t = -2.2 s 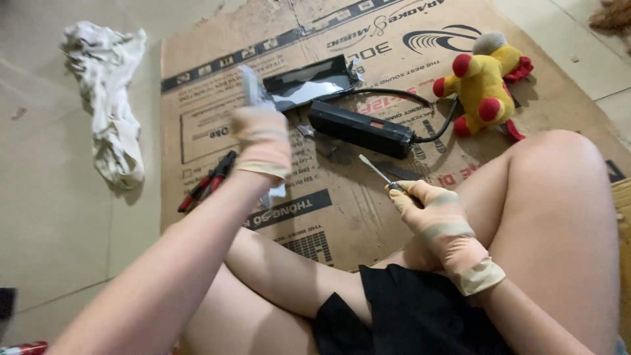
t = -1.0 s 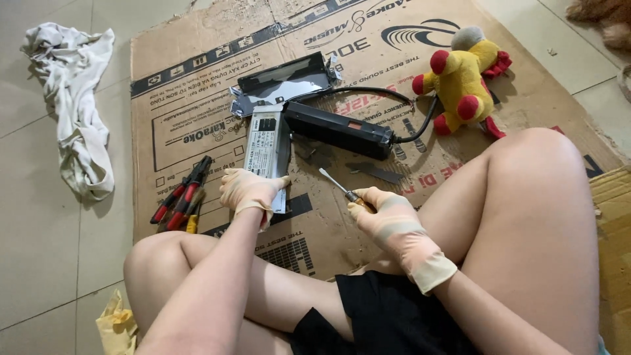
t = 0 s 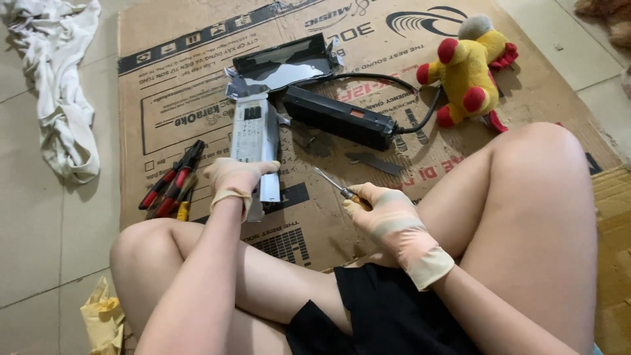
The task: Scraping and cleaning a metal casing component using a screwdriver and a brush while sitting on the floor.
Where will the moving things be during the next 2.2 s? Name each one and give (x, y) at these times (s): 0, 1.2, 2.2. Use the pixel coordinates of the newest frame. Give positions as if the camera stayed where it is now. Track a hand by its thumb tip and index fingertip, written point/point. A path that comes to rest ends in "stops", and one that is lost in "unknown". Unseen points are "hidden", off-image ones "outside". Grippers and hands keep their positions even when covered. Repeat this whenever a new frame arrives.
silver metal casing: (255, 150) (279, 143) (292, 174)
flathead screwdriver: (345, 192) (339, 160) (342, 171)
left hand: (275, 167)/(230, 171) (281, 174)/(272, 151) (305, 223)/(278, 203)
right hand: (343, 207)/(344, 193) (330, 178)/(335, 176) (339, 187)/(341, 168)

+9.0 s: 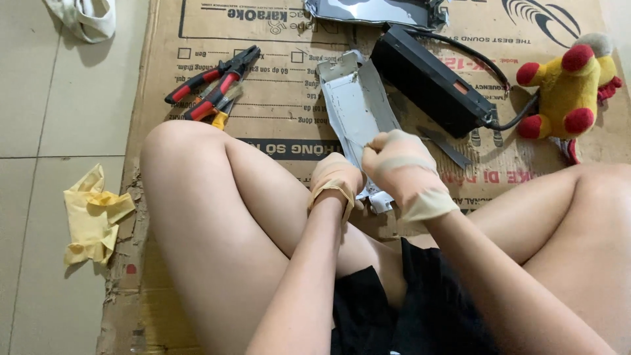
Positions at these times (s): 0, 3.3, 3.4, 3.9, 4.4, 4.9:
silver metal casing: (358, 120) (351, 124) (352, 121) (351, 126) (360, 128) (347, 127)
flathead screwdriver: (367, 148) (354, 114) (355, 123) (356, 118) (372, 142) (351, 101)
right hand: (365, 150)/(366, 148) (355, 117)/(353, 117) (358, 123)/(356, 123) (361, 119)/(358, 117) (375, 146)/(371, 148) (350, 104)/(350, 101)

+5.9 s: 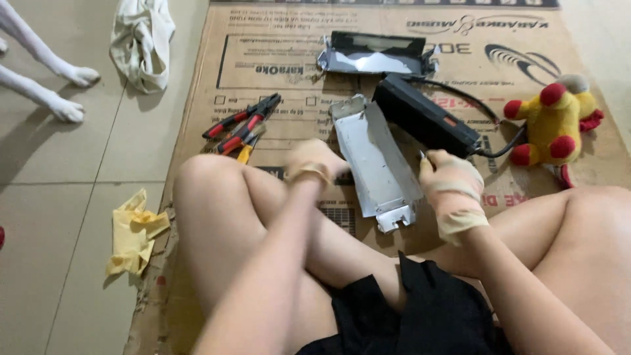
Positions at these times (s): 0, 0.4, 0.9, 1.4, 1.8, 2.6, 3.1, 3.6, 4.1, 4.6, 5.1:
flathead screwdriver: (424, 158) (415, 186) stops
orange-handled paintbrush: (250, 138) (250, 138) (238, 134) (361, 108) (417, 150) (387, 149) (392, 192) (379, 168) (385, 154) (362, 127) (352, 116)
left hand: (335, 182)/(323, 182) (222, 174)/(213, 156) (213, 130)/(202, 115) (343, 107)/(357, 121) (363, 157)/(374, 169) (363, 179)/(370, 190) (365, 186)/(369, 195) (363, 190)/(366, 198) (359, 196)/(360, 203) (354, 198)/(353, 204) (353, 202)/(350, 206)
right hand: (424, 161)/(427, 154) (438, 170)/(442, 158) (417, 180)/(417, 170) (379, 180)/(384, 139) (428, 150)/(425, 139) (389, 150)/(385, 149) (395, 175)/(390, 178) (382, 156)/(377, 161) (387, 137)/(385, 143) (366, 101)/(363, 100) (351, 108)/(346, 108)

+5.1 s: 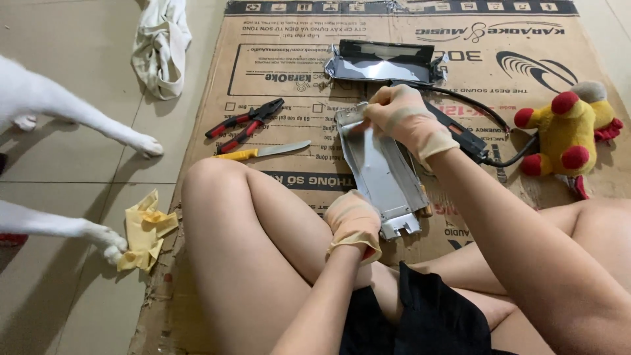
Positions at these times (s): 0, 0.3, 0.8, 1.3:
orange-handled paintbrush: (369, 120) (368, 114) (371, 96) (406, 155)
right hand: (368, 113)/(363, 112) (372, 96)/(369, 97) (371, 98)/(367, 96) (412, 129)/(409, 144)

